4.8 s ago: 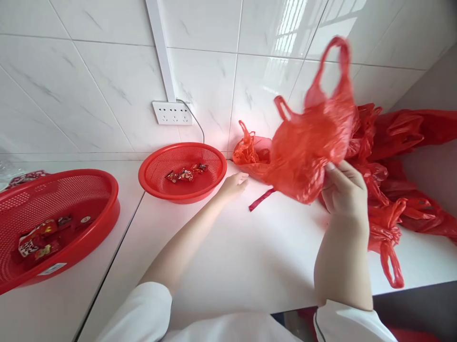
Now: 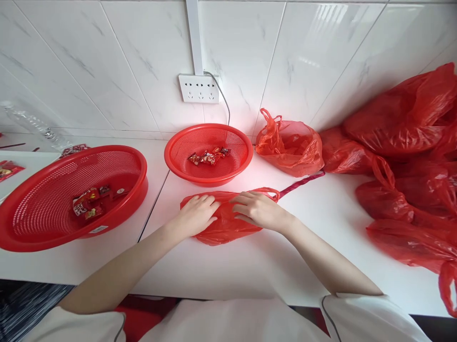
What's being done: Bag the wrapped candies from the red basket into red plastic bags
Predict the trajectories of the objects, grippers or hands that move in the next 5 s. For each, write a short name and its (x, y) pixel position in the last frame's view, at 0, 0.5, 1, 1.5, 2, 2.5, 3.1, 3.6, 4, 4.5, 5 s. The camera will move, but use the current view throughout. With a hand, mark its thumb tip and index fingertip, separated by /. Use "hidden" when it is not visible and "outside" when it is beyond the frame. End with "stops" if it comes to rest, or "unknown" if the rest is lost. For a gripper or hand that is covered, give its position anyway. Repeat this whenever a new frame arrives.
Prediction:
small round red basket: (208, 155) (208, 155) (208, 155) (214, 152) (226, 152) (224, 152) stops
dark red gold-lettered candy packet: hidden hidden hidden hidden hidden hidden (231, 179) (230, 168) (247, 159) (246, 161) (240, 159)
left hand: (213, 217)/(218, 208) (210, 230)/(217, 197) (195, 179)/(200, 186) (200, 192)/(205, 188) (206, 196)/(214, 191) (204, 194)/(213, 189) (204, 193)/(212, 186) stops
right hand: (239, 215)/(236, 215) (248, 229)/(237, 196) (244, 201)/(239, 190) (232, 176)/(228, 173) (229, 184)/(226, 181) (225, 207)/(215, 192) (229, 175)/(227, 164) (236, 175)/(231, 158) (240, 162)/(237, 164) (238, 166)/(237, 163) (234, 169)/(232, 167)

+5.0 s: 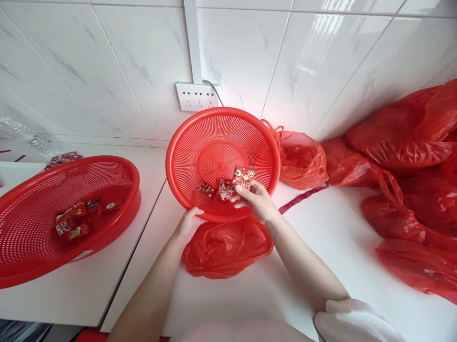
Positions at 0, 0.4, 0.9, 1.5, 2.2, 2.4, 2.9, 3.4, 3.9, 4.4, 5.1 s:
small round red basket: (223, 164) (223, 164) (222, 165) (234, 165) (247, 169) (242, 165) (237, 167) (225, 166) (226, 165) (245, 171) (243, 170)
dark red gold-lettered candy packet: (243, 178) (244, 183) (235, 204) (240, 242) stops
dark red gold-lettered candy packet: (207, 190) (207, 190) (207, 190) (207, 190) (218, 202) (215, 202) (222, 195) (227, 194) (224, 250) stops
left hand: (205, 210)/(214, 201) (205, 210)/(213, 201) (205, 211)/(216, 205) (216, 217)/(222, 209) (223, 223)/(227, 224) (222, 220)/(226, 214) (216, 218)/(222, 207) (210, 213)/(216, 204) (212, 216)/(216, 207) (217, 216)/(222, 213) (215, 214)/(220, 209)
right hand: (237, 189)/(235, 185) (235, 192)/(232, 188) (232, 197)/(227, 200) (223, 202)/(222, 187) (220, 204)/(215, 197) (215, 211)/(210, 197) (223, 197)/(220, 196) (228, 199)/(223, 194) (234, 201)/(232, 193) (238, 190)/(238, 189) (235, 199)/(235, 186)

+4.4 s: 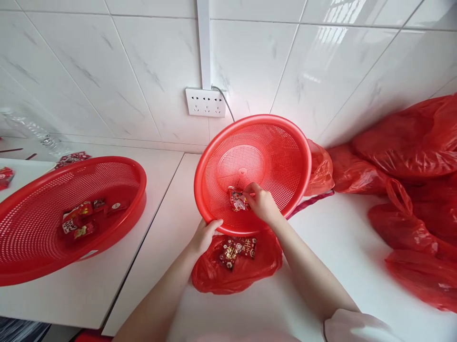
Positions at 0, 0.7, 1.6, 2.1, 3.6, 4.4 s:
small round red basket: (252, 175) (250, 174) (219, 175) (217, 171) stops
red and white snack packet: (238, 199) (239, 201) (256, 184) (291, 211) hidden hidden
left hand: (223, 219)/(228, 216) (221, 217)/(226, 212) (199, 202)/(192, 191) (221, 202)/(218, 185) (225, 184)/(234, 193) (236, 201)/(239, 204)
right hand: (245, 194)/(244, 192) (241, 203)/(241, 189) (252, 185)/(250, 179) (249, 192)/(245, 186) (248, 199)/(242, 207) (242, 200)/(237, 199)

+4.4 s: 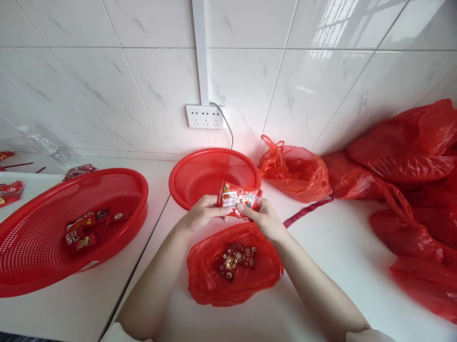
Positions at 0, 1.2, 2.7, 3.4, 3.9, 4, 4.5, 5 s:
left hand: (233, 209)/(236, 211) (241, 208)/(243, 203) (233, 201)/(237, 199) (229, 199)/(235, 193) (235, 206)/(239, 199) (238, 209)/(239, 201) (236, 206)/(233, 206) (238, 205)/(238, 202)
right hand: (239, 208)/(234, 207) (244, 203)/(246, 213) (250, 199)/(246, 209) (252, 197)/(249, 205) (251, 196)/(250, 203) (249, 198)/(249, 204) (242, 205)/(237, 202) (243, 205)/(241, 205)

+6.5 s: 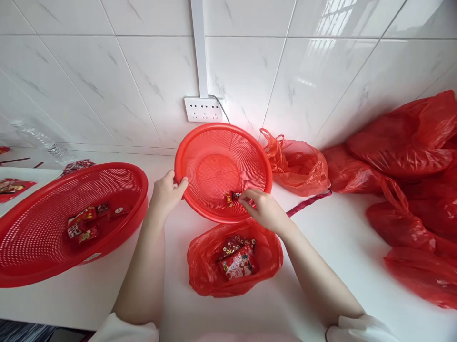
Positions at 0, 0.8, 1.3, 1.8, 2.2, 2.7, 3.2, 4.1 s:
small round red basket: (224, 173) (241, 177) (239, 174) stops
small red and gold candy: (229, 199) (227, 207) (223, 245) (217, 252) (217, 252) (217, 252) hidden hidden
small dark wrapped candy: (237, 195) (237, 195) (237, 195) (242, 200) (240, 196) (228, 236) (222, 255) (222, 255)
small red wrapped candy: hidden hidden (248, 201) (248, 201) (248, 201) (248, 201) (246, 204) (239, 197)
left hand: (188, 179)/(183, 185) (201, 187)/(194, 192) (200, 186)/(195, 190) (202, 187)/(196, 190) (201, 187)/(196, 189) (200, 187)/(197, 187) (200, 187)/(194, 190) (200, 187)/(194, 190)
right hand: (243, 201)/(239, 203) (227, 213)/(226, 206) (226, 235)/(223, 234) (240, 204)/(238, 199) (242, 193)/(237, 193) (235, 228)/(228, 224) (246, 209)/(242, 209) (239, 201)/(240, 190)

